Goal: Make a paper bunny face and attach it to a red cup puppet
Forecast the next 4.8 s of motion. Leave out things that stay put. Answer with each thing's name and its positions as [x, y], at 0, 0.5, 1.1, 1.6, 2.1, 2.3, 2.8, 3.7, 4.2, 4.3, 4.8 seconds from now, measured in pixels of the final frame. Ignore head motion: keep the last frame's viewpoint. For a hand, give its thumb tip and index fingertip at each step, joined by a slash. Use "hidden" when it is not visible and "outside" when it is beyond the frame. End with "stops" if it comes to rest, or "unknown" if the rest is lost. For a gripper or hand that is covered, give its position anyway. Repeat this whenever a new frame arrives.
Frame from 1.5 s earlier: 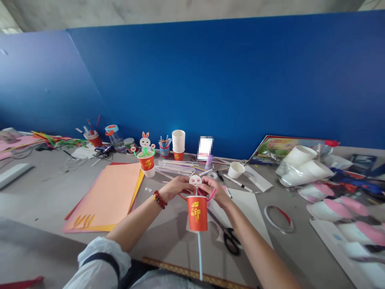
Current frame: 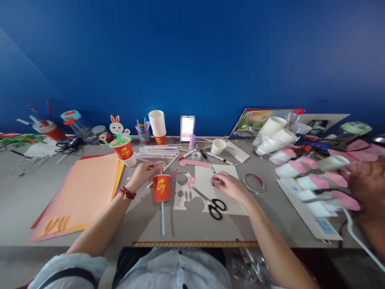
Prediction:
red paper cup puppet with straws: [162, 188] [169, 196] [165, 198] [170, 200] [161, 185] [153, 184] [135, 179] stops
round paper bunny face: [160, 165] [166, 167] [171, 170] [186, 183] hidden hidden hidden hidden hidden hidden [178, 180]
purple and white glue stick: [192, 144] [192, 144] [192, 144] [192, 144] [192, 144] [192, 144] [194, 138] [215, 185] [206, 175] stops
purple glue stick cap: [192, 139] [192, 139] [192, 139] [192, 139] [192, 139] [192, 139] [196, 130] [160, 182] [166, 171] stops
left hand: [161, 167]/[158, 170] [166, 170]/[168, 167] [169, 173]/[169, 171] [177, 183]/[183, 181] [171, 197]/[179, 198] [167, 195]/[174, 195] [160, 176]/[166, 175] [165, 186]/[159, 183] [181, 189]/[180, 179] [181, 197]/[178, 187] [173, 176]/[176, 184]
right hand: [218, 184]/[213, 181] [218, 181]/[215, 181] [214, 179]/[210, 181] [221, 160]/[219, 160] [213, 160]/[211, 160] [200, 151]/[200, 146] [192, 134]/[192, 135] [213, 189]/[205, 167] [204, 171]/[203, 166] [204, 171]/[203, 166] [207, 169]/[204, 166]

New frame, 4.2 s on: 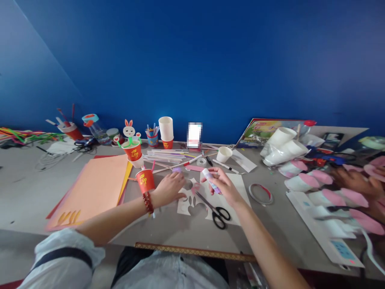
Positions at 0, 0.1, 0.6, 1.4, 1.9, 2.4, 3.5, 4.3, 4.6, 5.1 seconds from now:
round paper bunny face: hidden hidden [183, 184] [187, 188] [183, 193] [186, 188] [182, 190] stops
purple and white glue stick: [211, 181] [210, 179] [212, 178] [207, 172] [207, 184] [199, 186] [195, 189] [196, 184] [194, 185] [191, 186]
left hand: [186, 193]/[185, 183] [184, 202]/[182, 191] [179, 179]/[181, 187] [183, 183]/[184, 182] [185, 188]/[187, 187] [181, 183]/[185, 187] [185, 188]/[183, 190] [186, 186]/[187, 186] [186, 187]/[187, 184] [186, 186]/[188, 190]
right hand: [209, 176]/[208, 172] [209, 176]/[208, 171] [212, 174]/[210, 172] [207, 173]/[207, 169] [199, 186]/[199, 188] [192, 187]/[195, 190] [189, 189]/[190, 190] [192, 185]/[193, 184] [191, 185]/[192, 184] [188, 188]/[188, 185]

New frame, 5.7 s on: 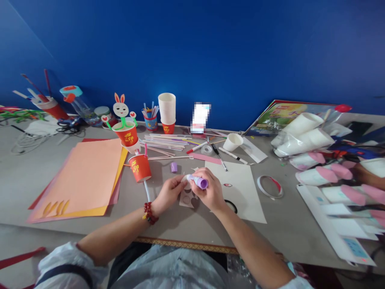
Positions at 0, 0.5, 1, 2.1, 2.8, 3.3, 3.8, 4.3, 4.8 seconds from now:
round paper bunny face: [186, 181] [187, 182] [186, 183] [178, 170] [191, 175] [194, 184] [199, 198] [195, 201] [197, 203]
purple and white glue stick: [198, 181] [201, 184] [198, 182] [217, 177] [216, 169] [210, 171] [209, 176] [206, 181] [204, 179]
purple glue stick cap: [174, 167] [174, 167] [174, 167] hidden [185, 173] [197, 180] [193, 184] [187, 184] [192, 187]
left hand: [190, 182]/[191, 187] [189, 181]/[191, 183] [190, 181]/[191, 188] [178, 170]/[182, 168] [182, 184]/[194, 179] [189, 195]/[207, 191] [191, 198]/[207, 194] [188, 201]/[206, 197] [190, 203]/[206, 199]
right hand: [192, 181]/[193, 180] [194, 181]/[195, 182] [193, 181]/[194, 180] [212, 173]/[212, 175] [217, 162]/[213, 168] [213, 163]/[209, 168] unknown

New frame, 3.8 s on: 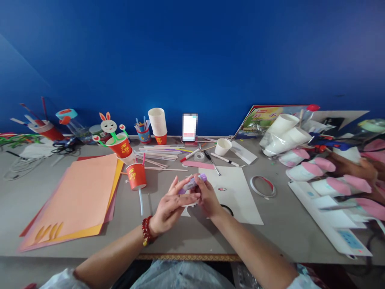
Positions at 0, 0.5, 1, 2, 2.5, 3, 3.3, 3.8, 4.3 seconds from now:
round paper bunny face: [190, 204] [186, 207] [188, 209] [184, 193] [183, 191] [183, 191] [182, 191] [181, 192] [174, 188]
purple and white glue stick: [196, 181] [194, 186] [193, 185] [193, 152] [193, 143] stops
purple glue stick cap: [183, 190] [177, 191] [182, 193] hidden hidden hidden [195, 138] stops
small paper bunny ear: [222, 189] [222, 189] [222, 189] [222, 189] [222, 189] [222, 189] [222, 189] [222, 189] [212, 182]
left hand: [183, 205]/[197, 199] [180, 208]/[195, 202] [182, 210]/[196, 204] [184, 190]/[186, 191] [184, 190]/[185, 190] [184, 189]/[183, 190] [183, 189]/[182, 189] [183, 189]/[181, 189] [177, 189]/[174, 190]

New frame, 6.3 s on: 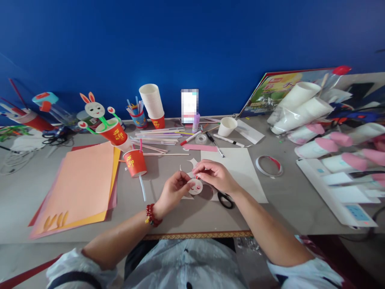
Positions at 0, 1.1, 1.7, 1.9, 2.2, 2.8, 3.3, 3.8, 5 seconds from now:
round paper bunny face: [196, 187] [195, 188] [193, 187] [193, 187] [192, 184] [190, 184] [187, 183] stops
small paper bunny ear: [197, 177] [196, 177] [193, 175] [193, 175] [190, 175] [188, 174] [184, 172] stops
small paper bunny ear: hidden hidden hidden hidden hidden [223, 165] [198, 176] [194, 170] [192, 172]
left hand: [195, 182]/[190, 182] [195, 183]/[193, 181] [193, 181]/[192, 179] [193, 181]/[192, 179] [191, 178]/[188, 178] [190, 178]/[187, 178] [188, 177]/[185, 177] stops
right hand: [198, 174]/[194, 175] [197, 175]/[193, 172] [196, 179]/[192, 170] [196, 180]/[190, 169] [218, 158]/[216, 159] [226, 168]/[221, 167] [205, 172]/[200, 175] [199, 172]/[192, 171] [193, 173]/[191, 166]

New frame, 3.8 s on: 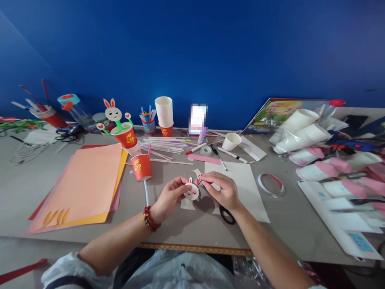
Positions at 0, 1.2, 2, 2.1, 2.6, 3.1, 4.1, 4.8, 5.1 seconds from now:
right hand: [204, 182]/[198, 180] [198, 183]/[197, 175] stops

